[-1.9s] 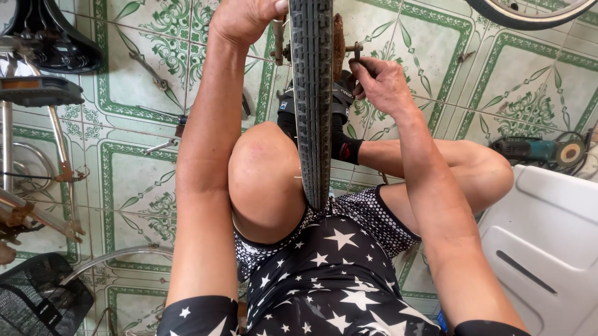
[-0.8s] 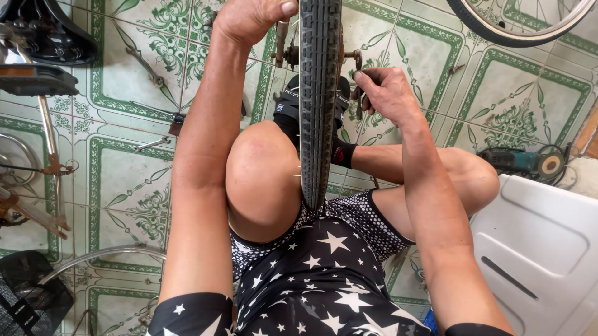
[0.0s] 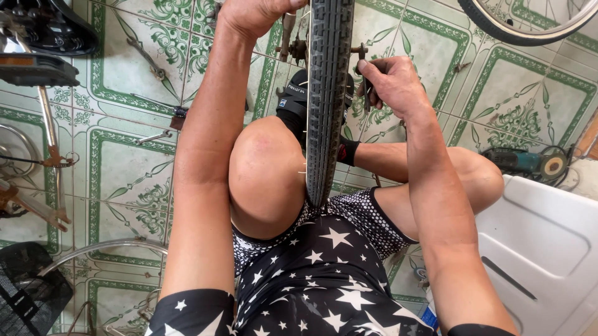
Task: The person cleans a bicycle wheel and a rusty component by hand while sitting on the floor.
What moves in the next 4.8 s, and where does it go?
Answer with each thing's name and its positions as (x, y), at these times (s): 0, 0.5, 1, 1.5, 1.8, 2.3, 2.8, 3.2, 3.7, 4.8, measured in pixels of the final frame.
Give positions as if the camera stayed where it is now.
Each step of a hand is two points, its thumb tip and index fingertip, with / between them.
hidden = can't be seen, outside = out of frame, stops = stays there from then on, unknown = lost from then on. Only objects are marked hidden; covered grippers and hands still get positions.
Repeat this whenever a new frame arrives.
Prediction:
bicycle wheel with rusty sprocket: (318, 72) (314, 73) (300, 58) (297, 56) (305, 62) (306, 66) (301, 72) (305, 72) (305, 62) (299, 65)
small metal wrench: (364, 77) (358, 70) (351, 63) (353, 65) (356, 66) (356, 66) (358, 71) (360, 72) (354, 65) (354, 66)
rusty locking pliers: (285, 32) (284, 32) (295, 8) (292, 6) hidden hidden hidden hidden (301, 16) (295, 15)
right hand: (361, 63)/(356, 73) (354, 69)/(350, 68) (348, 63)/(347, 55) (353, 72)/(351, 68) (356, 70)/(353, 69) (355, 70)/(351, 68) (356, 69)/(355, 66) (359, 68)/(356, 65) (350, 64)/(349, 58) (354, 72)/(351, 65)

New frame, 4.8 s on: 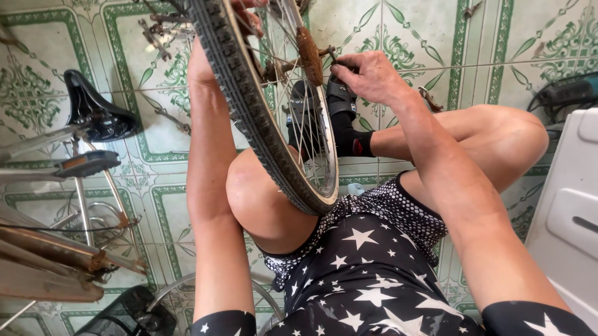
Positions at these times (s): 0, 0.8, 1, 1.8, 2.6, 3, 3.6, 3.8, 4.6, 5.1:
bicycle wheel with rusty sprocket: (271, 86) (279, 85) (283, 85) (284, 87) (295, 88) (291, 88) (282, 88) (279, 88) (278, 86) (287, 90)
small metal wrench: (336, 63) (345, 58) (346, 58) (347, 66) (341, 74) (342, 75) (342, 60) (344, 61) (341, 68) (343, 69)
rusty locking pliers: (250, 47) hidden hidden hidden (258, 64) hidden hidden hidden hidden hidden
left hand: (239, 21)/(246, 10) (261, 40)/(257, 23) (264, 45)/(260, 23) (241, 53)/(257, 9) (263, 45)/(266, 32) unknown

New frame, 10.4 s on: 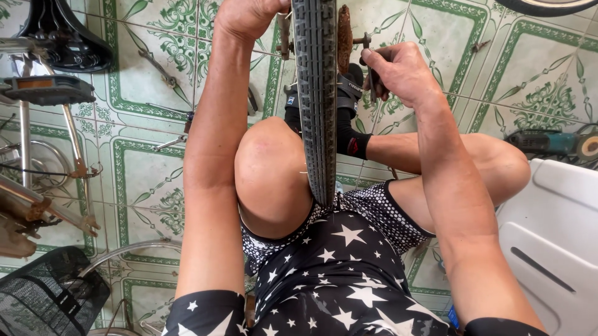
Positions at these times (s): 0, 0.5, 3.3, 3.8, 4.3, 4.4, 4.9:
bicycle wheel with rusty sprocket: hidden (306, 68) hidden hidden (307, 66) (302, 62) (298, 50)
small metal wrench: (369, 65) (364, 54) (367, 65) (365, 66) (365, 54) (362, 52) (357, 50)
right hand: (365, 53)/(361, 62) (359, 56)/(357, 54) (363, 59)/(364, 56) (360, 59)/(361, 56) (357, 59)/(354, 52) (354, 57)/(350, 52) (348, 53)/(348, 40)

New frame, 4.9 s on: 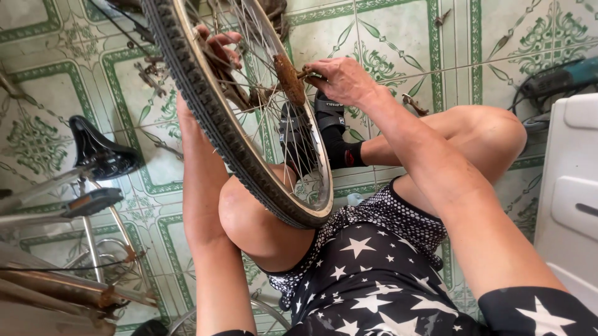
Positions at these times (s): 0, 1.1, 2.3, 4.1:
bicycle wheel with rusty sprocket: (249, 98) (262, 103) hidden (273, 107)
small metal wrench: (316, 75) (326, 81) (328, 74) (327, 74)
left hand: (200, 75)/(209, 31) (234, 57)/(233, 40) unknown
right hand: (307, 81)/(306, 69) (323, 86)/(324, 84) (322, 80)/(319, 77) (322, 80)/(319, 75)

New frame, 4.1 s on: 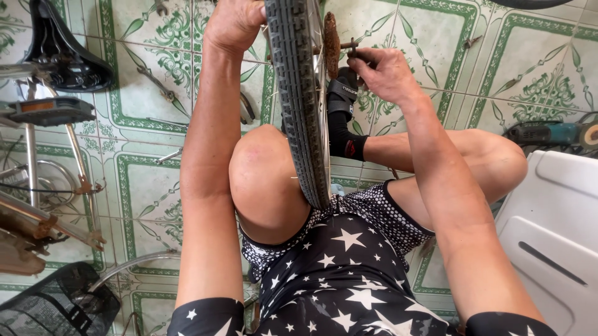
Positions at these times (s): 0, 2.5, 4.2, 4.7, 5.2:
small metal wrench: (359, 57) (358, 58) (360, 69) (358, 70) (356, 63)
right hand: (352, 62)/(348, 55) (352, 63)/(350, 57) (355, 60)/(353, 66) stops

